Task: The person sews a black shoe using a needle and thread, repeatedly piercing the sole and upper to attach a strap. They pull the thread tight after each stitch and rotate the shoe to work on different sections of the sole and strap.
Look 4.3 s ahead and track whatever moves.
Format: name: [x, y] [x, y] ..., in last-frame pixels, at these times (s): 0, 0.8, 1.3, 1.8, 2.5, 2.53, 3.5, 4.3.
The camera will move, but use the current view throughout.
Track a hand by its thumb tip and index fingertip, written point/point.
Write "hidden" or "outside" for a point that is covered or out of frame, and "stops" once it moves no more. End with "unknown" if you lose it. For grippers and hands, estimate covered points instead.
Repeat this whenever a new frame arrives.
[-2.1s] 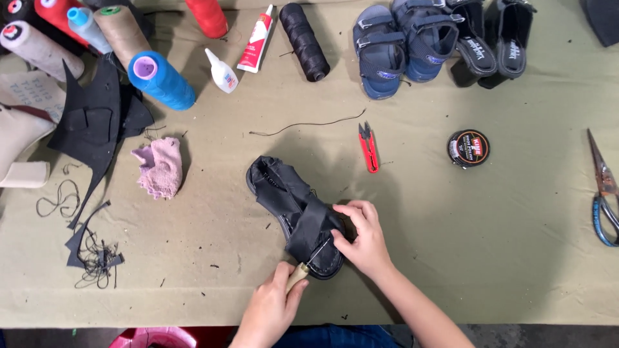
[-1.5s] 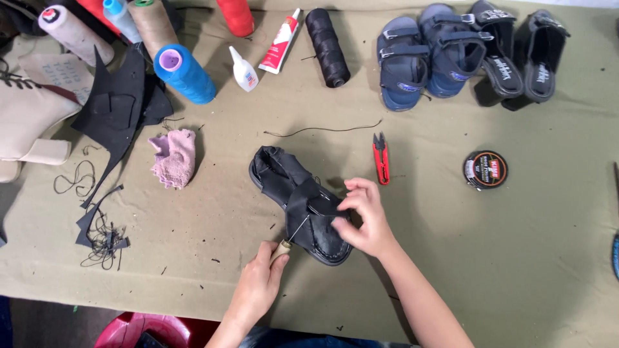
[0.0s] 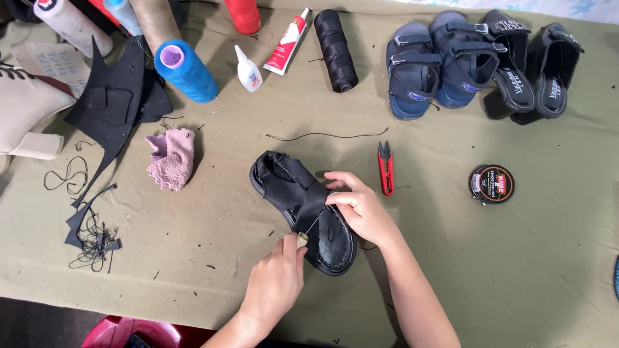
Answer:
wooden-handled stitching awl: [303, 238] [299, 244] [303, 252] [341, 213] [249, 222] [249, 222] [296, 226] [312, 216]
black stitching thread: [368, 248] [368, 248] [368, 248] [368, 248] hidden hidden [347, 229] [331, 229]
left hand: [303, 252]/[293, 243] [301, 251]/[293, 239] [311, 263]/[305, 249] [337, 222]/[329, 217] [286, 238]/[271, 239] [285, 236]/[270, 238] [315, 236]/[318, 219] [327, 233]/[325, 222]
right hand: [338, 198]/[325, 210] [338, 193]/[332, 206] [338, 196]/[329, 206] [343, 200]/[336, 204] [348, 214]/[339, 213] [349, 218]/[339, 217] [348, 226]/[348, 224] [337, 224]/[335, 220]

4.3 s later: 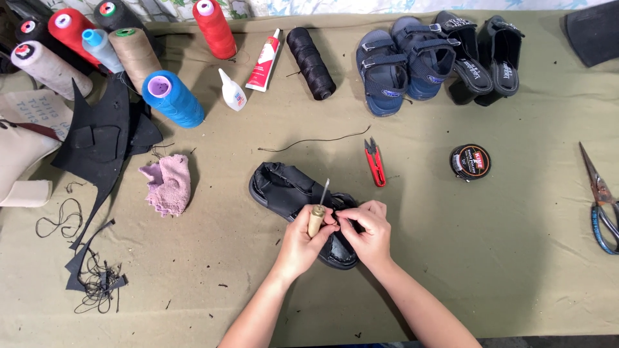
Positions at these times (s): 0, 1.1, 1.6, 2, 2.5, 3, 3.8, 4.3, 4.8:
wooden-handled stitching awl: [317, 213] [322, 212] [318, 210] [310, 208] [315, 230] [330, 231] [213, 80] [311, 122] [305, 226]
black stitching thread: [337, 222] [336, 221] [342, 226] [375, 233] [365, 259] [361, 261] [369, 262] [369, 262] [367, 255]
left hand: [334, 226]/[331, 216] [332, 231]/[334, 203] [328, 230]/[328, 194] [323, 223]/[323, 198] [326, 232]/[327, 231] [335, 237]/[336, 230] [232, 71]/[239, 59] [294, 126]/[302, 115] [320, 234]/[325, 226]
right hand: [341, 217]/[338, 213] [336, 223]/[342, 196] [350, 227]/[357, 190] [420, 255]/[421, 225] [363, 240]/[372, 247] [361, 238]/[365, 245] [265, 329]/[251, 273] [315, 310]/[306, 296] [370, 247]/[372, 255]

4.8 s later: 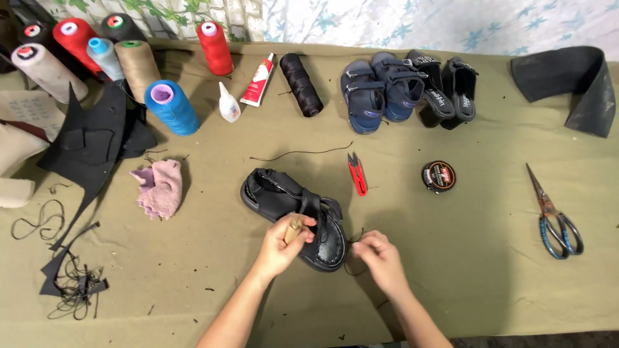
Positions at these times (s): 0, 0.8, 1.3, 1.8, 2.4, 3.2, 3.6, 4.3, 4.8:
black cross-strap sandal: [297, 213] [297, 216] [279, 213] [285, 215] [285, 221] [298, 217] [300, 218] [299, 213] [284, 213]
wooden-handled stitching awl: [295, 225] [267, 211] [254, 200] [274, 186] [283, 187] [300, 183] [302, 189] [299, 187] [237, 191]
black stitching thread: [350, 254] [330, 231] [318, 217] [324, 217] [332, 216] [365, 210] [371, 211] [406, 215] [406, 215]
left hand: [309, 233]/[314, 226] [287, 220]/[286, 220] [265, 206]/[258, 181] [272, 198]/[278, 176] [282, 198]/[281, 191] [303, 188]/[299, 184] [303, 192]/[302, 189] [300, 186]/[299, 188] [255, 189]/[261, 197]
right hand: [353, 248]/[354, 256] [320, 253]/[345, 238] [311, 257]/[334, 236] [313, 238]/[314, 212] [340, 217]/[334, 229] [424, 199]/[422, 215] [432, 202]/[430, 215] [471, 213]/[483, 212] [301, 242]/[323, 220]

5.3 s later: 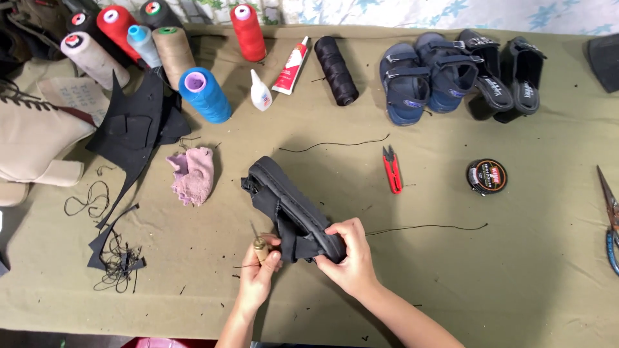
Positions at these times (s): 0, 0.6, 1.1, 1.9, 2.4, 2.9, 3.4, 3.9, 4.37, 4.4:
black cross-strap sandal: [294, 212] [293, 214] [300, 218] [304, 208] [308, 207] [311, 210] [308, 211] [302, 211] [289, 212] [287, 212]
wooden-handled stitching awl: [260, 246] [283, 254] [283, 253] [285, 243] [286, 244] [284, 240] [283, 239] [272, 234] [264, 259] [264, 259]
black stitching thread: [421, 226] [393, 232] [340, 236] [392, 239] [396, 239] [353, 249] [353, 255] [376, 240] stops
left hand: [276, 253]/[279, 245] [294, 259]/[291, 247] [291, 259]/[293, 247] [282, 250]/[293, 229] [286, 248]/[297, 227] [283, 247]/[296, 221] [281, 245]/[295, 220] [279, 240]/[281, 215] [271, 269]/[249, 269] [271, 269]/[248, 270]
right hand: [319, 254]/[327, 234] [354, 228]/[343, 244] [375, 221]/[363, 242] [319, 258]/[338, 212] [324, 257]/[342, 210] [336, 258]/[343, 217] [331, 260]/[338, 223] [314, 261]/[329, 233] [310, 257]/[321, 227] [310, 258]/[320, 228]

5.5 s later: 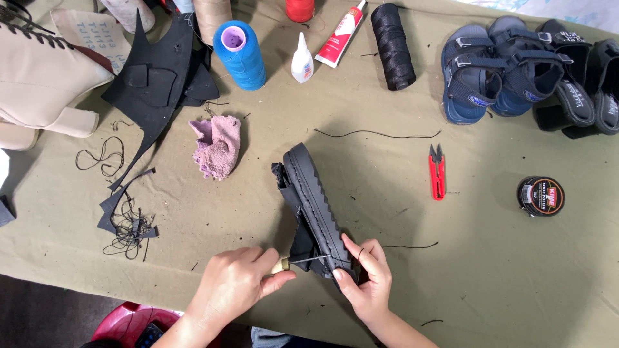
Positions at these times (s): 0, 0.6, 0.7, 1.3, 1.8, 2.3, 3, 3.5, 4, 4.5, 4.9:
black cross-strap sandal: [313, 211] [310, 212] [311, 212] [302, 215] [307, 222] [310, 218] [323, 215] [341, 207] [359, 209] [364, 208] [353, 210]
wooden-handled stitching awl: [283, 264] [287, 253] [288, 254] hidden hidden [282, 256] [306, 297] [301, 281] [308, 283] [334, 217] [301, 224]
black stitching thread: [401, 246] [402, 247] [402, 247] [405, 250] [400, 250] [405, 249] [411, 248] [399, 221] [489, 229] [476, 217] [476, 217]
left hand: [294, 275]/[259, 274] [295, 265]/[265, 255] [297, 266]/[262, 256] [341, 302]/[330, 296] [299, 167]/[248, 174] [291, 263]/[290, 250] [320, 301]/[318, 284] [310, 290]/[308, 275] [322, 291]/[320, 275] [359, 226]/[347, 220] [321, 234]/[310, 233]
right hand: [337, 269]/[347, 237] [338, 271]/[346, 239] [338, 270]/[346, 238] [323, 272]/[335, 254] [331, 270]/[337, 239] [347, 260]/[351, 227] [360, 251]/[363, 221] [392, 231]/[393, 224] [543, 252]/[549, 249] [393, 256]/[411, 236] [378, 243]/[408, 221]

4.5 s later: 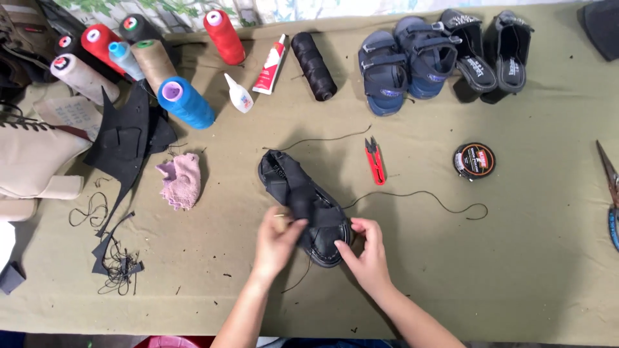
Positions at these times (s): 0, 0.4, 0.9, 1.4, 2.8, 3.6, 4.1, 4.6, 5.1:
black cross-strap sandal: [306, 206] [298, 210] [298, 209] [300, 210] [304, 198] [303, 193] [301, 192] stops
wooden-handled stitching awl: [280, 218] [254, 231] [256, 229] [250, 230] [304, 222] hidden hidden hidden hidden
left hand: [303, 222]/[293, 219] [274, 237]/[264, 238] [275, 234]/[269, 232] [263, 231]/[263, 231] [303, 231]/[304, 210] [304, 236]/[301, 222] [304, 242]/[297, 227] [303, 244]/[297, 232] [307, 236]/[301, 224]
right hand: [339, 243]/[353, 222] [327, 234]/[350, 209] [342, 209]/[340, 208] [343, 211]/[341, 215] [350, 211]/[350, 215] [318, 248]/[340, 222] [319, 244]/[338, 222] [315, 250]/[337, 225] [317, 248]/[337, 225]

